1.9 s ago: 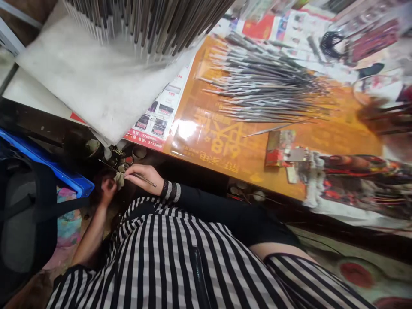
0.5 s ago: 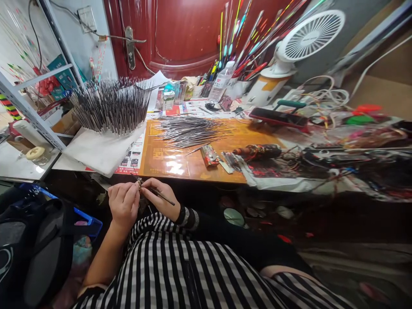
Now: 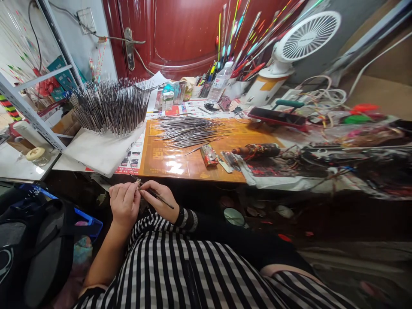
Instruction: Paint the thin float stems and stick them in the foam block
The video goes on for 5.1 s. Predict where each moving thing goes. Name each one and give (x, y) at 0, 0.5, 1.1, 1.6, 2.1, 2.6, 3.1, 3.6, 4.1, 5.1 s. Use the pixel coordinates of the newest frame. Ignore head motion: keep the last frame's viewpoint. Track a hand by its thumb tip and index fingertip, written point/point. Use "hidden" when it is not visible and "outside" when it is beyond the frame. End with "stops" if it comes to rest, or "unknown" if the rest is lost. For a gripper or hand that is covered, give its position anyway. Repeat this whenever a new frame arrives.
thin dark paintbrush: (158, 197) (157, 196) (161, 187) (162, 181) (174, 171) (199, 163) (201, 167) (206, 167) (254, 173) (235, 149)
small wiping rag: (138, 186) (137, 187) (130, 213) hidden hidden hidden hidden hidden hidden hidden
thin float stem: hidden hidden (151, 194) (153, 170) (163, 168) (147, 143) (123, 124) (122, 126) hidden hidden
thin float stem: hidden hidden hidden hidden hidden hidden hidden hidden (186, 137) (186, 148)
left hand: (136, 190)/(139, 183) (135, 190)/(138, 185) (127, 205)/(128, 204) unknown
right hand: (140, 191)/(141, 193) (140, 190)/(140, 192) (148, 184)/(147, 185) (151, 177)/(151, 178) (165, 168)/(163, 168) (191, 158)/(187, 155) (193, 163)/(189, 161) (199, 165)/(195, 161) (241, 169)/(241, 155) (227, 155)/(233, 140)

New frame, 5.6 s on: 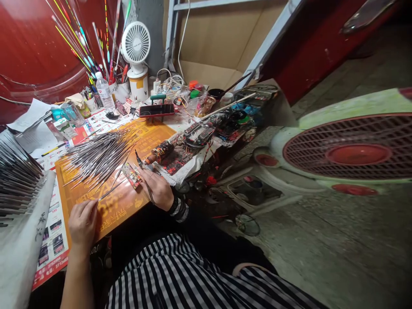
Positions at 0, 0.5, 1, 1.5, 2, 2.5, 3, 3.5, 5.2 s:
thin dark paintbrush: (145, 177) (145, 178) (152, 204) (148, 206) (147, 206) (148, 206) (148, 206) (147, 206) (283, 122)
right hand: (143, 183)/(139, 169) (144, 184)/(139, 168) (149, 201)/(142, 194) (146, 207)/(138, 200) (145, 207)/(137, 199) (145, 205)/(138, 198) (146, 209)/(138, 201) (146, 208)/(137, 201) (275, 116)/(259, 120)

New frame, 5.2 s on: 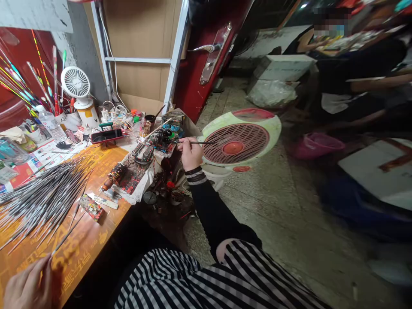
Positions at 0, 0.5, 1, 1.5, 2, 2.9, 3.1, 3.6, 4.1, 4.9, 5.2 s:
thin dark paintbrush: (192, 142) (191, 142) (194, 140) (195, 182) (93, 286) (93, 285) (93, 284) (93, 284) (96, 287) (100, 296) (100, 295)
thin float stem: hidden hidden (69, 234) (72, 241) (72, 244) (72, 244) (72, 244) (72, 244) (73, 246) outside outside
right hand: (186, 138)/(180, 141) (182, 140)/(178, 141) (182, 136)/(179, 139) (183, 172)/(182, 168) (94, 283)/(74, 289) (93, 280)/(75, 284) (94, 280)/(75, 284) (94, 281)/(76, 282) (95, 281)/(77, 285) (97, 288)/(78, 302) (98, 288)/(79, 301)

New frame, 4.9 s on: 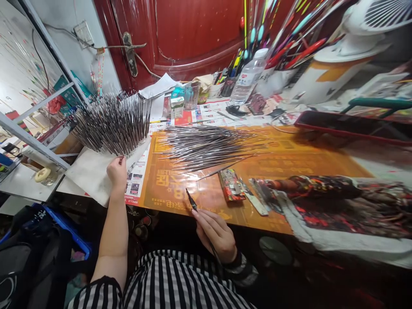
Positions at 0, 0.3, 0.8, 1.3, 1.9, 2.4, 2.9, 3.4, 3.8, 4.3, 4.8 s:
thin dark paintbrush: (204, 228) (204, 228) (208, 227) (248, 227) (270, 198) (262, 186) (268, 191) (246, 222) stops
thin float stem: (218, 172) (218, 172) (218, 172) (212, 172) (205, 173) (204, 172) (205, 174) stops
right hand: (198, 221)/(194, 213) (199, 222)/(195, 213) (201, 221)/(197, 211) (241, 226)/(242, 212) (262, 200)/(265, 183) (251, 191)/(259, 171) (257, 197)/(267, 179) (237, 217)/(237, 203) stops

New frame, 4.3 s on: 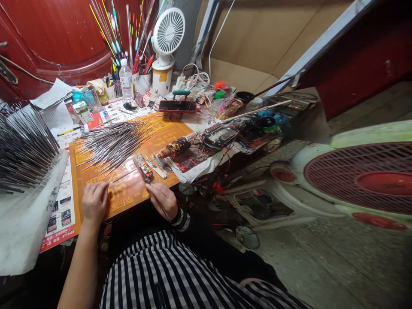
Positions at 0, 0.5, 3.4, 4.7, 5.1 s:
thin dark paintbrush: (155, 197) (156, 198) (331, 129) (135, 215) (134, 213)
right hand: (152, 194)/(147, 185) (153, 196)/(147, 188) (303, 120)/(289, 124) (133, 213)/(123, 207) (133, 212)/(123, 206)

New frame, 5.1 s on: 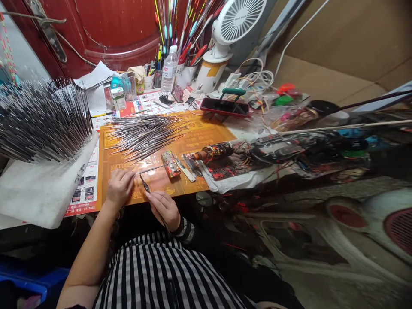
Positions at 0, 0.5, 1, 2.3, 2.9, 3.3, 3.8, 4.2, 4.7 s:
thin dark paintbrush: (155, 204) (155, 204) (154, 204) (157, 209) (159, 215) (160, 216) (170, 213) (175, 207) (176, 212)
thin float stem: (149, 170) (149, 170) (149, 169) (149, 171) (64, 158) (66, 160) (93, 157) (121, 158) (65, 160)
left hand: (133, 177)/(136, 174) (133, 177)/(136, 175) (134, 177)/(136, 175) (134, 178)/(136, 176) (65, 171)/(68, 170) (68, 172)/(70, 173) (94, 168)/(96, 171) (119, 167)/(118, 165) (67, 174)/(67, 173)
right hand: (153, 202)/(147, 194) (152, 202)/(146, 193) (152, 202)/(146, 193) (154, 206)/(147, 199) (153, 209)/(148, 204) (154, 210)/(148, 205) (163, 206)/(158, 200) (169, 205)/(166, 198) (168, 204)/(167, 199)

